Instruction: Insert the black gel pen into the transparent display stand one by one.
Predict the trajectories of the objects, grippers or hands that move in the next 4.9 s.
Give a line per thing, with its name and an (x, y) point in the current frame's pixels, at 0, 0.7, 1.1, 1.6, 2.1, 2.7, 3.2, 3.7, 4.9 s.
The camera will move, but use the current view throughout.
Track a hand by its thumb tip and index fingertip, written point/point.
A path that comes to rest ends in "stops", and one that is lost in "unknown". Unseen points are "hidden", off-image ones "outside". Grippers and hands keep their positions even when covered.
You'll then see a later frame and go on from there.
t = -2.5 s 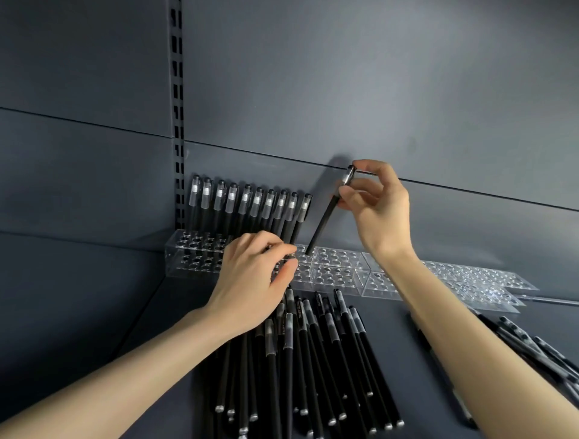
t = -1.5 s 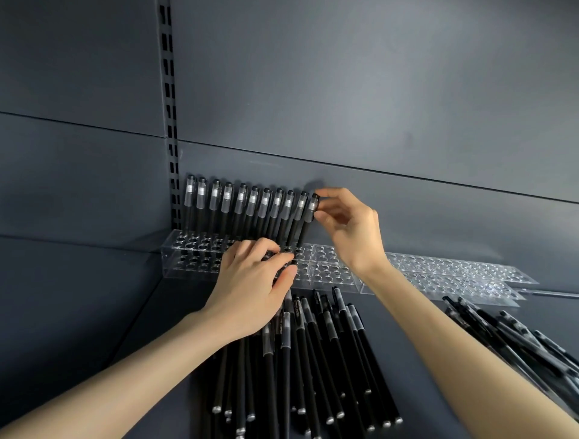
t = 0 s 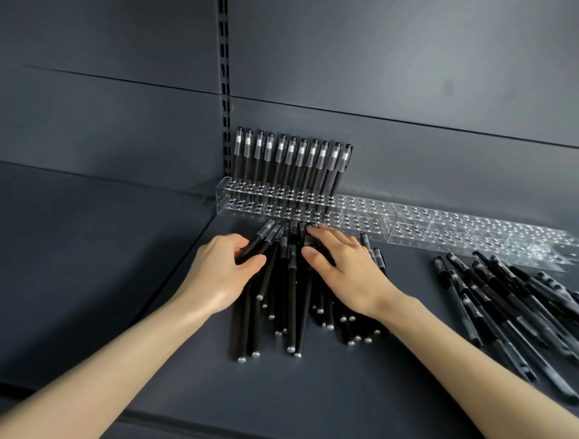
black gel pen: (258, 251) (278, 221) (333, 200) (370, 155) (347, 178) stops
black gel pen: (250, 246) (267, 222) (317, 201) (316, 173) (310, 167) (323, 173) (340, 182) (374, 156) (359, 179)
left hand: (263, 251)/(253, 259) (263, 234)/(277, 224) (312, 217)/(324, 211) (315, 176)/(326, 176) (307, 171)/(315, 175) (316, 178)/(325, 177) (336, 192)/(344, 185) (334, 206)/(334, 193) (325, 231)/(312, 209)
right hand: (304, 246)/(305, 222) (306, 234)/(308, 212) (339, 193)/(345, 199) (382, 138)/(398, 116) (355, 162)/(359, 142) (363, 158)/(366, 142) (352, 163)/(360, 138) (384, 137)/(397, 115) (363, 179)/(364, 165)

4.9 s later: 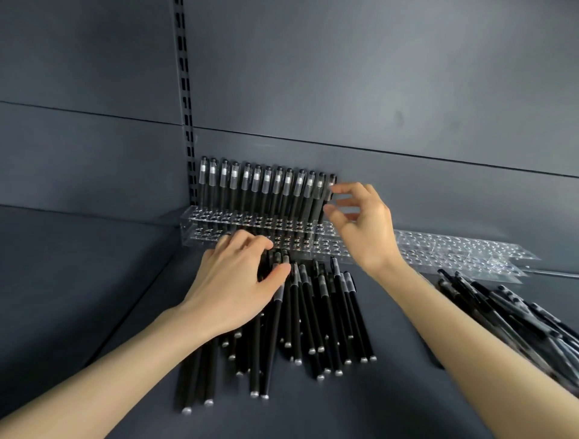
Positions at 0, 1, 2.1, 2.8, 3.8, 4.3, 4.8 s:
black gel pen: hidden hidden (341, 206) (342, 190) (334, 209) stops
black gel pen: hidden (216, 288) (329, 205) (307, 195) (339, 216) (358, 185) (349, 203)
left hand: (290, 258)/(278, 236) (222, 310)/(204, 305) (329, 221)/(339, 230) (307, 199)/(312, 211) (339, 234)/(342, 222) (332, 240)/(329, 224) (331, 243)/(327, 223)
right hand: (327, 204)/(328, 190) (255, 294)/(262, 259) (355, 185)/(363, 181) (348, 169)/(353, 153) (345, 193)/(351, 176) (365, 163)/(377, 148) (352, 188)/(358, 168)

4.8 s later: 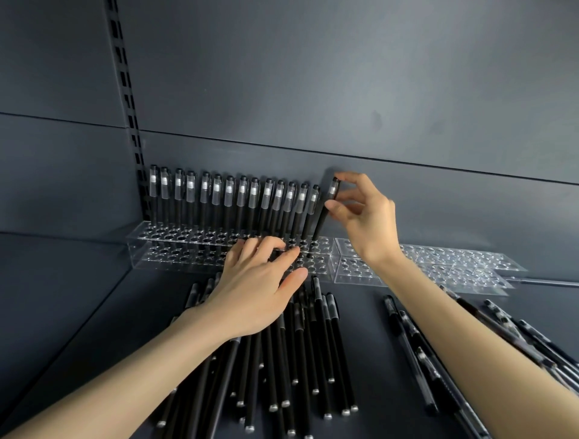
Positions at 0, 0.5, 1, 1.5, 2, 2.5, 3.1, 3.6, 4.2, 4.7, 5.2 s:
black gel pen: hidden hidden hidden hidden hidden (160, 314) (327, 249) (361, 200) (338, 213) (330, 224) (332, 225)
black gel pen: hidden hidden hidden hidden (135, 398) (66, 428) (229, 363) (307, 240) (298, 228) (298, 235) (301, 231)
left hand: (302, 264)/(300, 238) (303, 263)/(299, 237) (252, 300)/(242, 264) (191, 359)/(151, 298) (177, 341)/(163, 313) (140, 344)/(140, 330) (304, 307)/(304, 280) (317, 227)/(320, 203) (297, 221)/(300, 210) (297, 228)/(303, 222) (297, 232)/(300, 222)
right hand: (327, 199)/(332, 176) (327, 209)/(327, 183) (300, 248)/(295, 244) (210, 343)/(225, 289) (214, 341)/(228, 287) (217, 335)/(234, 282) (336, 229)/(348, 209) (358, 180)/(384, 151) (339, 200)/(348, 177) (340, 207)/(336, 186) (347, 200)/(350, 182)

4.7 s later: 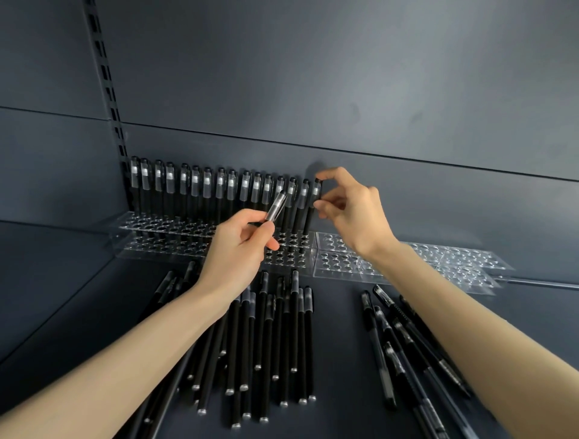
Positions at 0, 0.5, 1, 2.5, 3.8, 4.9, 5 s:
black gel pen: (265, 226) (267, 221) (184, 197) (133, 197) stops
black gel pen: hidden hidden hidden hidden hidden (120, 261) (114, 243)
black gel pen: hidden hidden hidden hidden hidden (79, 260) (73, 244)
black gel pen: hidden hidden hidden hidden hidden (53, 281) (40, 258)
left hand: (269, 220)/(275, 214) (268, 223)/(273, 214) (165, 220)/(174, 216) (129, 228)/(130, 209) (183, 328)/(155, 291) (90, 284)/(68, 310) (79, 257)/(63, 286)
right hand: (319, 201)/(314, 179) (322, 193)/(325, 175) (185, 177)/(197, 158) (134, 177)/(132, 160) (190, 310)/(206, 277) (117, 237)/(129, 242) (112, 224)/(120, 226)

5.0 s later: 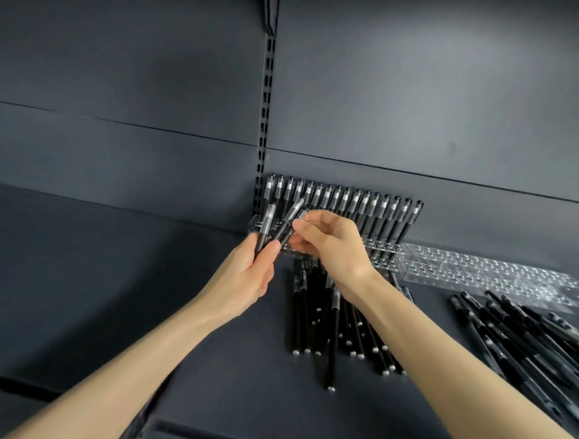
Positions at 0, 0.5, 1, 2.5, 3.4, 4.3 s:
black gel pen: (289, 234) (284, 186) (275, 198) (274, 206) stops
black gel pen: (282, 230) (243, 188) (242, 190) (285, 195) (284, 204) (283, 208)
black gel pen: (262, 237) (231, 196) (231, 199) (242, 209) (250, 207) (277, 212)
left hand: (280, 239)/(280, 256) (237, 195)/(236, 207) (235, 194)/(230, 213) (247, 203)/(252, 218) (248, 207)/(255, 216) (276, 226)/(270, 228)
right hand: (295, 220)/(294, 222) (291, 167)/(300, 154) (276, 180)/(281, 164) (295, 175)/(304, 157) (285, 190)/(288, 172) (277, 197)/(284, 178)

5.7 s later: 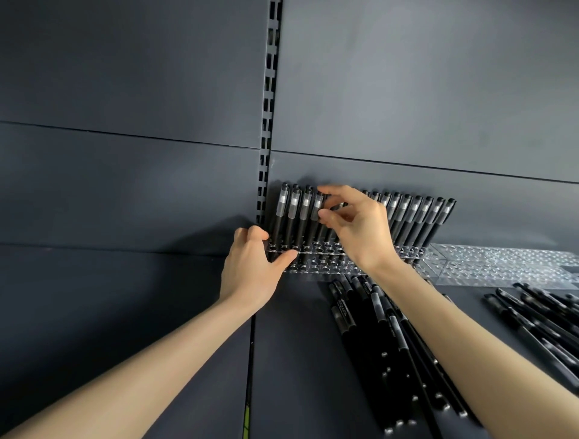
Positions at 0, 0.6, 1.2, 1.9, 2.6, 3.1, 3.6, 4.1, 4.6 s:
black gel pen: hidden hidden hidden (359, 432) (380, 260) (348, 204) (332, 219) stops
black gel pen: hidden hidden hidden (352, 410) (353, 269) (307, 231) (305, 224) (307, 229) (340, 233)
left hand: (294, 244)/(267, 232) (364, 305)/(332, 297) (387, 337)/(329, 329) (375, 390)/(367, 415) (361, 280)/(364, 283) (310, 234)/(313, 246) (307, 227)/(313, 240) (304, 234)/(311, 246) (341, 251)/(335, 249)
right hand: (323, 210)/(316, 186) (375, 272)/(366, 268) (402, 336)/(379, 297) (408, 333)/(383, 297) (377, 243)/(385, 218) (351, 185)/(365, 165) (338, 201)/(338, 181) (334, 207)/(331, 186) (348, 218)/(349, 193)

